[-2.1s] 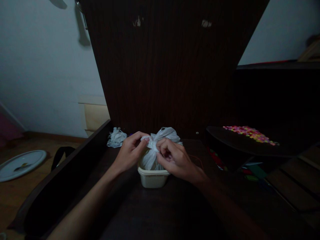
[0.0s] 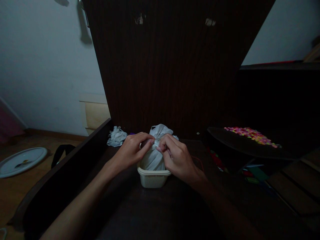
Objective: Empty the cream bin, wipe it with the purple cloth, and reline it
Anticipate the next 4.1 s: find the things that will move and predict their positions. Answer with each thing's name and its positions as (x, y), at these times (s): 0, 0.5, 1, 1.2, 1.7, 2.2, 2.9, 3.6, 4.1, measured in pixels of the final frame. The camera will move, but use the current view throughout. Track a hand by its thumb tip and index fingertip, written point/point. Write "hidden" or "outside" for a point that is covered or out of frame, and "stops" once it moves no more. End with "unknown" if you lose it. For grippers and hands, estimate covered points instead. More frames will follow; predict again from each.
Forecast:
left hand: (153, 141)/(155, 144) (151, 138)/(152, 140) (152, 140)/(153, 141) (151, 142)/(154, 143) (148, 143)/(150, 143) (151, 139)/(150, 146) (150, 139)/(148, 141) (150, 140)/(147, 134) (148, 136)/(143, 129)
right hand: (166, 150)/(163, 153) (160, 148)/(160, 151) (157, 147)/(158, 149) (159, 147)/(161, 152) (160, 146)/(158, 149) (155, 146)/(155, 146) (158, 145)/(159, 151) (156, 144)/(156, 148) (151, 150)/(156, 146)

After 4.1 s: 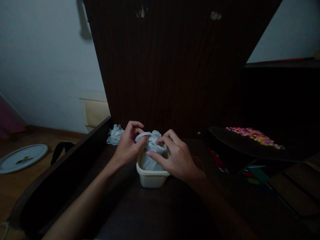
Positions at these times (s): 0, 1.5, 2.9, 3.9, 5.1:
white plastic bin liner: (152, 149) (150, 151) (159, 144) (160, 144) (157, 130)
left hand: (148, 135)/(143, 128) (146, 135)/(141, 127) (159, 140)/(155, 114) (154, 130)/(152, 131) (146, 115)/(142, 101)
right hand: (151, 150)/(156, 146) (154, 152)/(151, 148) (163, 121)/(167, 121) (169, 131)/(171, 126) (176, 112)/(176, 109)

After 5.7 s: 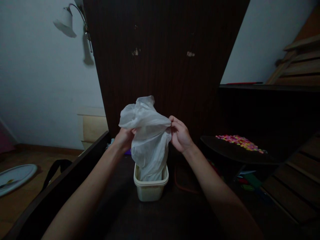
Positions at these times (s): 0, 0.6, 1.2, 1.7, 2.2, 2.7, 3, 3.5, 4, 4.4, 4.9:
white plastic bin liner: (150, 138) (151, 140) (147, 137) (140, 163) (154, 172) (156, 177) (157, 174) (156, 176) (155, 171) (151, 172) (153, 176)
left hand: (144, 122)/(143, 121) (140, 121)/(134, 124) (130, 118)/(114, 123) (115, 123)/(105, 129) (134, 128)/(126, 122) (152, 180)/(151, 183) (141, 173)/(137, 180) (138, 185)/(140, 173) (136, 190)/(142, 186) (133, 197)/(142, 194) (138, 191)/(134, 182)
right hand: (169, 125)/(171, 125) (166, 128)/(166, 125) (172, 134)/(166, 139) (165, 170)/(163, 183) (167, 208)/(160, 162) (154, 201)/(162, 161) (167, 179)/(171, 175) (168, 191)/(172, 180) (169, 152)/(164, 150) (158, 147)/(156, 150) (166, 158)/(170, 165)

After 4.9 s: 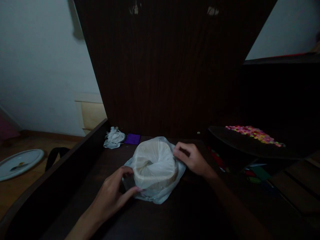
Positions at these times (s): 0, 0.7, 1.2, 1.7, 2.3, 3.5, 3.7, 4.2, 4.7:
white plastic bin liner: (155, 169) (155, 172) (157, 177) (159, 181) (150, 179) (151, 182) stops
cream plastic bin: (155, 173) (155, 173) (155, 173) (155, 173) (155, 173) (155, 173) (152, 181) (152, 179) (153, 178)
left hand: (138, 185)/(134, 175) (128, 159)/(128, 162) (138, 148)/(141, 144) (140, 184)/(132, 182) (125, 165)/(123, 170) (127, 189)/(130, 187) (133, 188)/(135, 151) (147, 194)/(146, 147) (150, 194)/(147, 154)
right hand: (171, 151)/(175, 158) (165, 208)/(174, 212) (176, 161)/(171, 163) (178, 169)/(181, 179) (179, 182)/(178, 187) (174, 156)/(171, 148) (168, 171)/(169, 143) (161, 192)/(165, 146) (166, 192)/(164, 163)

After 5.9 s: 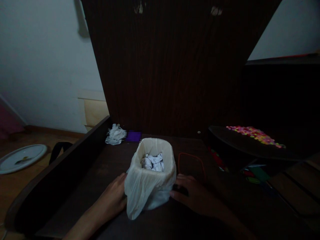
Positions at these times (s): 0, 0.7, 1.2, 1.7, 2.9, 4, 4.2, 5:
white plastic bin liner: (150, 177) (147, 171) (152, 172) (151, 173) (151, 173) (154, 169) (157, 166) (156, 165)
cream plastic bin: (153, 173) (153, 173) (153, 172) (151, 173) (154, 170) (155, 166) (158, 163) (156, 163)
brown bin rim ring: (191, 167) (191, 167) (188, 150) (153, 155) (156, 154) (157, 150) stops
left hand: (132, 195)/(141, 180) (127, 159)/(126, 151) (135, 185)/(138, 157) (137, 175)/(145, 155) (143, 163)/(146, 144) unknown
right hand: (171, 194)/(167, 190) (193, 184)/(190, 156) (186, 165)/(186, 142) (150, 179)/(155, 143) (167, 171)/(168, 140) (165, 172)/(169, 145) (172, 172)/(174, 146) (169, 184)/(166, 157)

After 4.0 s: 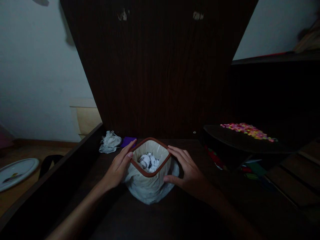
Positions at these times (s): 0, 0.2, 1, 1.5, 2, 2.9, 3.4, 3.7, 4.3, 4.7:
white plastic bin liner: (150, 176) (153, 173) (153, 172) (159, 166) (166, 147) (169, 142) stops
cream plastic bin: (150, 173) (153, 170) (153, 169) (160, 164) (167, 145) (169, 139) stops
brown bin rim ring: (150, 157) (153, 154) (152, 153) (160, 150) (169, 133) (171, 128) stops
purple cloth: (128, 141) (128, 141) (128, 141) (128, 141) (128, 141) (128, 141) (131, 143) (137, 144) stops
right hand: (162, 179)/(164, 149) (169, 178)/(170, 149) (168, 190)/(163, 162) (167, 183)/(162, 164) (170, 161)/(169, 148) (172, 153)/(175, 143) (180, 161)/(179, 155) (177, 170)/(173, 167) (161, 190)/(156, 172) (163, 194)/(157, 175)

